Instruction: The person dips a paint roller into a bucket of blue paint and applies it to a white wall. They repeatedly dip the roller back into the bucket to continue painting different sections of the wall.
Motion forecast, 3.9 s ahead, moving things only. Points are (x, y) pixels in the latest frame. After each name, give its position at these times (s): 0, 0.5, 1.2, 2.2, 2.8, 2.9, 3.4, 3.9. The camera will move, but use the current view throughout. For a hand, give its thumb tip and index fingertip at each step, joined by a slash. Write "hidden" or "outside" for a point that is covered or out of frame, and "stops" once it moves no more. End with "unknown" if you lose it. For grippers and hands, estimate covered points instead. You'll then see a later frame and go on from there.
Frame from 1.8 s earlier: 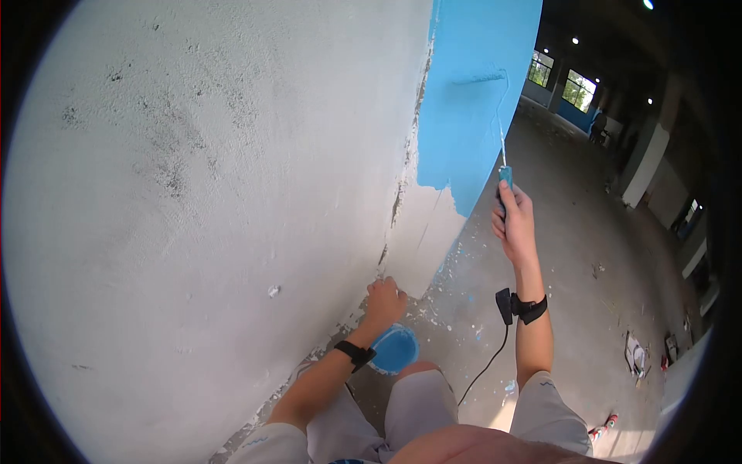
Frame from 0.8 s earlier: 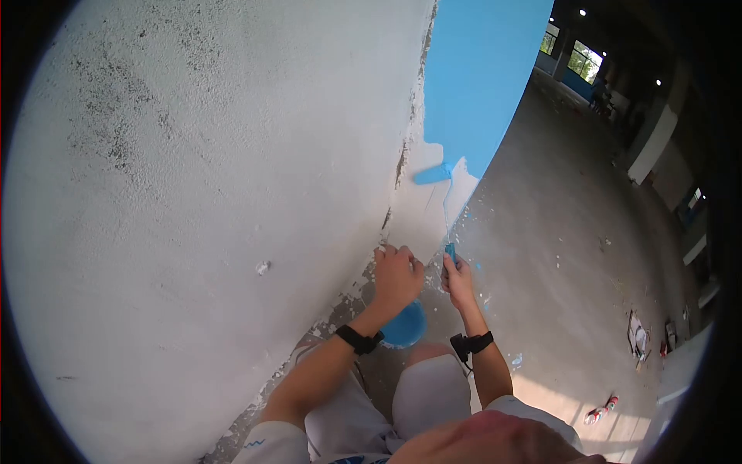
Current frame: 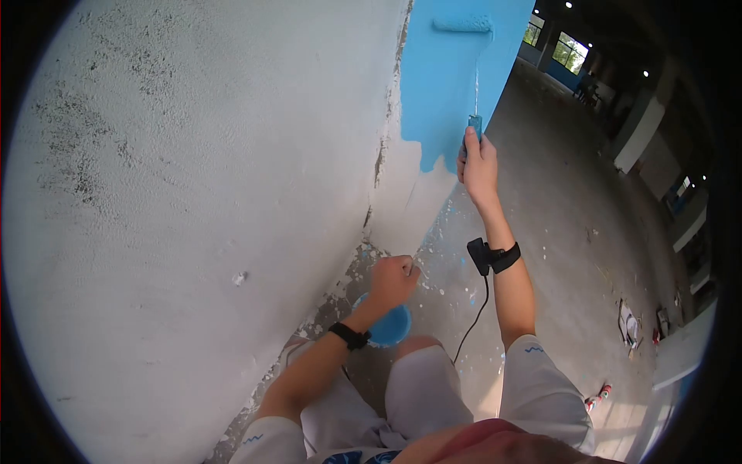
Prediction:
small blue paint roller: (477, 77) (449, 224) (450, 92) (424, 192) (419, 170) (425, 186) (421, 164) (403, 180)
left hand: (418, 267)/(405, 276) (404, 258)/(393, 267) (393, 248)/(381, 269) (376, 244)/(364, 272) (378, 244)/(368, 271) (383, 244)/(372, 271) (391, 250)/(379, 272) (397, 257)/(387, 275)
right hand: (473, 128)/(469, 148) (439, 265)/(433, 277) (435, 133)/(428, 153) (418, 236)/(413, 248) (419, 213)/(421, 222) (433, 228)/(436, 235) (449, 200)/(461, 212) (428, 212)/(442, 219)

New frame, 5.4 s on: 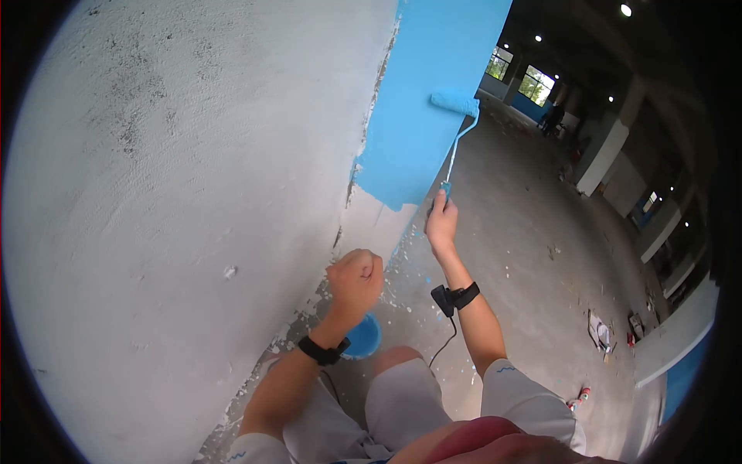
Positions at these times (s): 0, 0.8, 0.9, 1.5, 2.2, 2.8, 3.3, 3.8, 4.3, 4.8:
small blue paint roller: (454, 148) (508, 64) (509, 24) (452, 167) (450, 181) (404, 268) (405, 241) (397, 263) (390, 242) (380, 240)
left hand: (373, 257)/(363, 274) (387, 267)/(374, 285) (387, 267)/(375, 284) (383, 267)/(372, 283) (379, 265)/(366, 281) (345, 252)/(331, 272) (343, 251)/(330, 271) stops
right hand: (444, 191)/(433, 206) (509, 106)/(494, 128) (509, 62)/(493, 81) (443, 207)/(432, 225) (445, 222)/(431, 236) (397, 298)/(393, 310) (401, 273)/(396, 287) (395, 295)/(396, 303) (392, 278)/(388, 294) (384, 271)/(387, 278)

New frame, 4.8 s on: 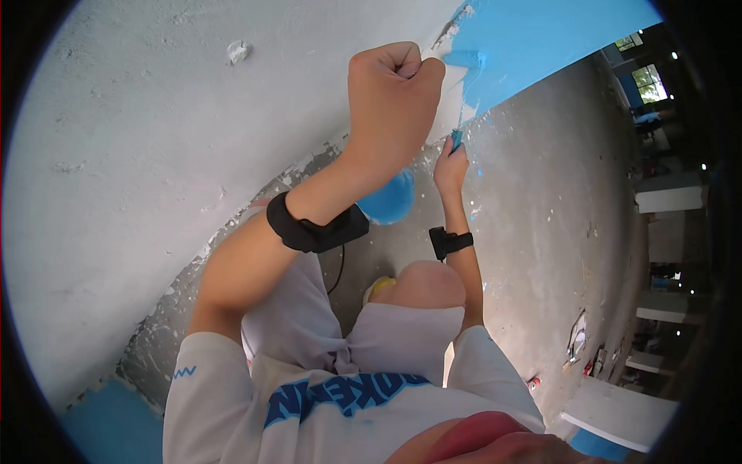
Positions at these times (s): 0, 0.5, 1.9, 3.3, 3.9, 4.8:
small blue paint roller: (463, 99) (475, 114) (479, 83) (476, 149) (482, 103) (492, 115)
left hand: (432, 71)/(395, 89) (440, 80)/(404, 103) (444, 77)/(407, 95) (451, 88)/(410, 104) (398, 137)/(361, 152) (406, 149)/(377, 154)
right hand: (452, 136)/(450, 146) (477, 150)/(480, 164) (487, 121)/(491, 134) (462, 187)/(458, 197) (499, 129)/(505, 149) (511, 147)/(519, 162)

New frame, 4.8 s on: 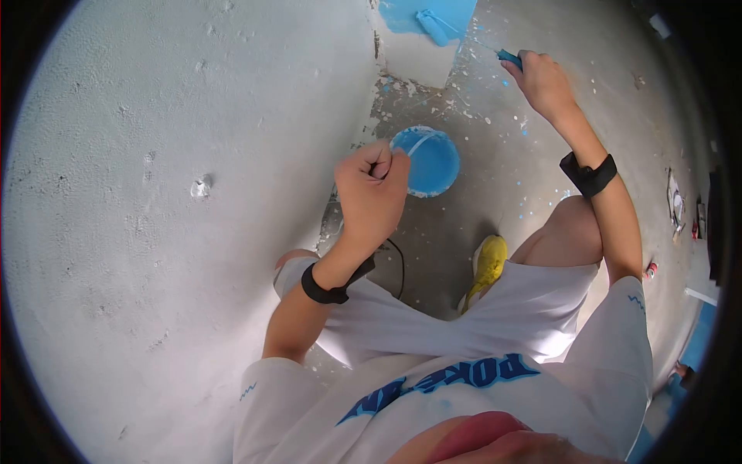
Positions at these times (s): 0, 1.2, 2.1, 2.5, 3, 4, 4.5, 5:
small blue paint roller: (470, 41) (437, 49) (452, 56) (455, 56) (458, 62) (441, 77) (467, 65) (461, 87)
left hand: (400, 153)/(374, 180) (365, 167)/(341, 203) (376, 170)/(346, 209) (400, 155)/(370, 191) (385, 143)/(357, 176) (394, 148)/(367, 181) (388, 166)/(358, 201) (370, 176)/(343, 213)
right hand: (509, 62)/(528, 72) (468, 63)/(484, 68) (487, 70)/(505, 74) (490, 69)/(507, 73) (491, 73)/(511, 79) (454, 63)/(457, 63) (490, 42)/(493, 42) (470, 68)/(472, 68)

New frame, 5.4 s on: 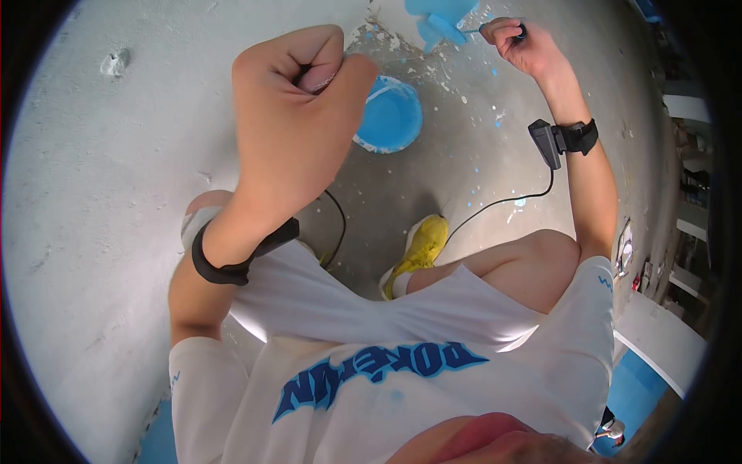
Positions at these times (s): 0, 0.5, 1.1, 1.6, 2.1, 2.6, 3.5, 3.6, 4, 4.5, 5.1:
small blue paint roller: (471, 31) (438, 20) (409, 7) outside (438, 3) (416, 4) outside outside outside outside outside
left hand: (355, 67)/(301, 95) (313, 73)/(257, 114) (301, 77)/(248, 120) (337, 60)/(278, 101) (323, 74)/(258, 129) (302, 80)/(240, 131) (286, 69)/(230, 114) (285, 71)/(230, 115) (376, 55)/(317, 82) (332, 69)/(271, 108) (471, 80)/(394, 104)
right hand: (503, 20)/(510, 21) (458, 7)/(466, 6) (426, 2)/(434, 3) outside (459, 13)/(464, 28) (437, 36)/(449, 43) (427, 28)/(438, 35) (426, 27)/(437, 34) (503, 34)/(504, 49) outside/(487, 12) outside/(543, 3)

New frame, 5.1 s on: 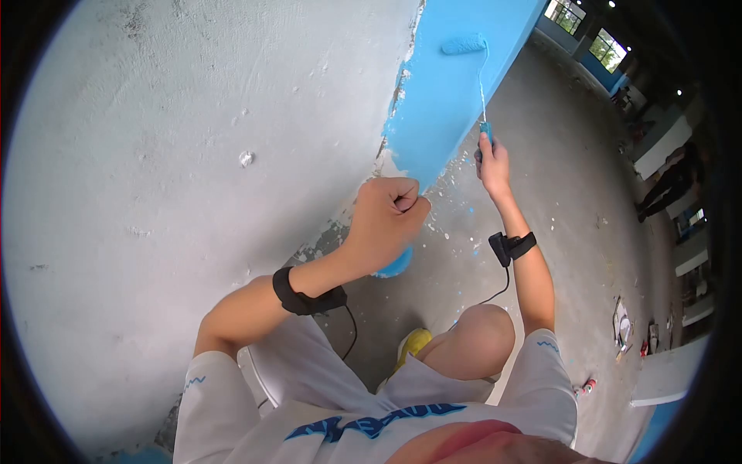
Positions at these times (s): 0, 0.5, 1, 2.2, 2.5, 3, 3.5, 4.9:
small blue paint roller: (482, 93) (473, 172) (415, 163) (421, 186) (433, 197) (414, 194) (422, 200) (396, 178)
left hand: (417, 201)/(389, 210) (403, 233)/(398, 229) (366, 236)/(367, 217) (383, 223)/(383, 214) (385, 219)/(386, 212) (380, 223)/(382, 215) (381, 219)/(382, 211) (383, 230)/(387, 222)
right hand: (484, 134)/(480, 147) (468, 213)/(467, 221) (431, 191)/(440, 195) (438, 213)/(448, 215) (448, 224)/(458, 228) (429, 217)/(439, 218) (436, 220)/(447, 223) (405, 168)/(411, 169)

